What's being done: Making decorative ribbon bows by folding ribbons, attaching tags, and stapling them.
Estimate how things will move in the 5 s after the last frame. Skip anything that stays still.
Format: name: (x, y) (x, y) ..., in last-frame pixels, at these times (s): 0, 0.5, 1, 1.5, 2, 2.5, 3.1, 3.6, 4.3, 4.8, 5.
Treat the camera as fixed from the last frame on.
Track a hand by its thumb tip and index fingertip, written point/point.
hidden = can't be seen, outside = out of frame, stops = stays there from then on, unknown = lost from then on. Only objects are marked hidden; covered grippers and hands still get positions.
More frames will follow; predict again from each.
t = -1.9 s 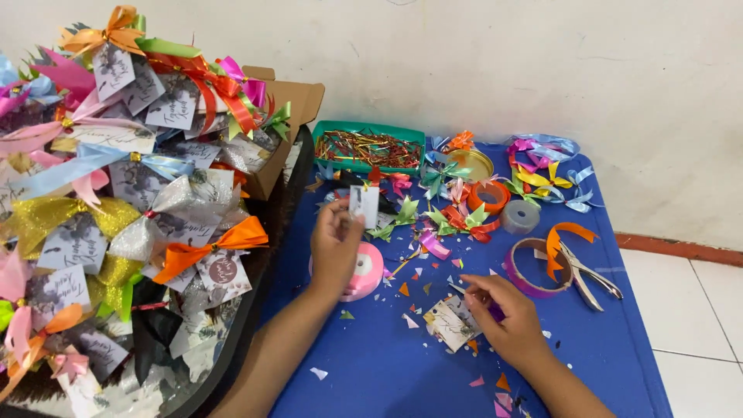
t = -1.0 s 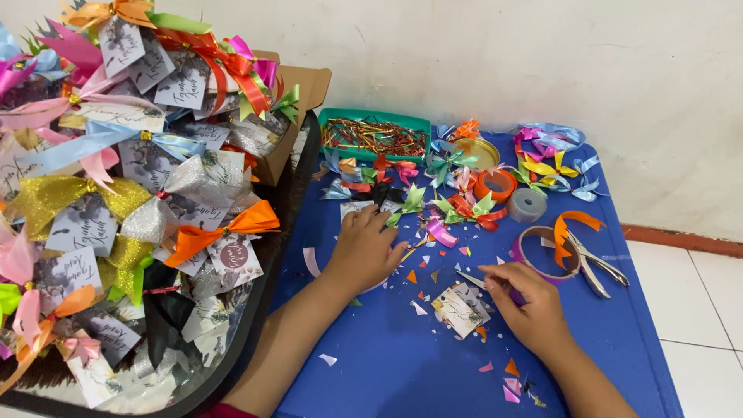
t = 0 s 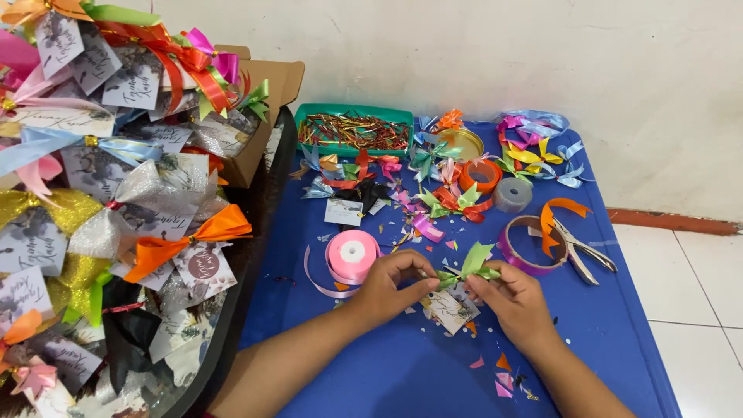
light green ribbon bow: (461, 273) (451, 279) (448, 281) (451, 285) (445, 283) (453, 287) (456, 287) (452, 278) (456, 275) (457, 274) (458, 268)
purple-handled scissors: (482, 287) (488, 289) (480, 284) (473, 274) (470, 274) (470, 274) (470, 273) (489, 282) (488, 286) (491, 290) (493, 291)
left hand: (432, 287)/(432, 279) (438, 293)/(442, 281) (438, 288)/(444, 276) (441, 289)/(448, 282) (440, 286)/(445, 275) (441, 295)/(451, 280) (441, 297)/(449, 290) (435, 279)/(436, 267) (441, 295)/(450, 279) (432, 265)/(448, 272) (447, 288)/(450, 278)
right hand: (476, 283)/(471, 272) (465, 288)/(487, 246) (454, 294)/(454, 277) (456, 287)/(453, 284) (452, 288)/(449, 283) (458, 299)/(456, 287) (458, 301)/(454, 290) (464, 296)/(462, 291) (467, 289)/(464, 280) stops

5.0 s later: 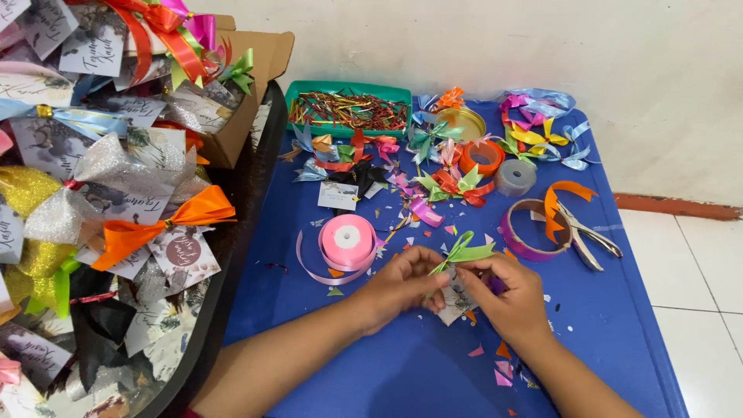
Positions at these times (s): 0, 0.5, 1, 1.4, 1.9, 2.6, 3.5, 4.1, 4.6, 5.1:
light green ribbon bow: (454, 258) (454, 277) (454, 302) (449, 288) (445, 282) (440, 246) (440, 261) (442, 266) (443, 271) (443, 279)
purple-handled scissors: (490, 281) (482, 278) (470, 273) (473, 271) (474, 274) (480, 278) (476, 276) (483, 272) (483, 269) (492, 267)
left hand: (441, 279)/(445, 267) (438, 281)/(447, 287) (433, 301)/(441, 307) (435, 291)/(444, 295) (430, 263)/(438, 282) (427, 266)/(427, 253) (431, 268)/(422, 225) (435, 265)/(424, 255) (434, 275)/(433, 259) (435, 283)/(438, 272)
right hand: (463, 279)/(462, 270) (464, 276)/(461, 269) (465, 282)/(462, 279) (463, 273)/(458, 256) (452, 291)/(450, 269) (465, 277)/(468, 269) (459, 279)/(452, 268) (462, 279)/(465, 257) (450, 289)/(449, 277) (446, 297)/(441, 304)

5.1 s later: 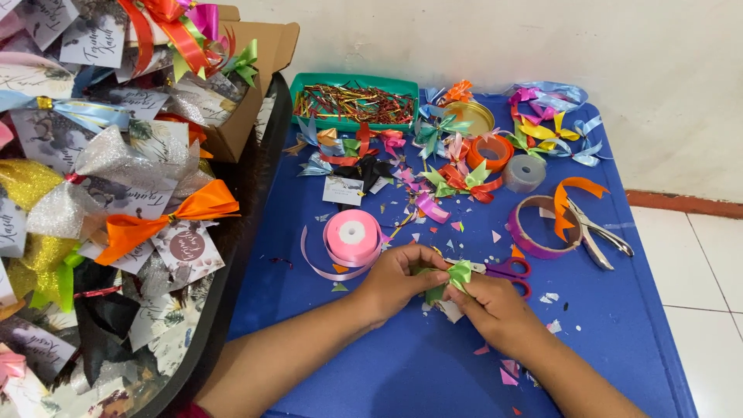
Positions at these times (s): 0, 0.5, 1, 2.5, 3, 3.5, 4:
light green ribbon bow: (450, 276) (446, 268) (453, 262) (448, 276) (454, 275) (449, 269) (433, 252)
left hand: (442, 280)/(445, 269) (440, 273)/(424, 263) (444, 276)/(433, 257) (439, 283)/(435, 268) (445, 286)/(444, 271) (441, 274)/(435, 263) (427, 253)/(423, 244)
right hand: (453, 294)/(447, 301) (450, 290)/(446, 303) (459, 282)/(457, 276) (455, 286)/(451, 278) (459, 284)/(456, 279) (460, 276)/(455, 272) (445, 302)/(444, 268)

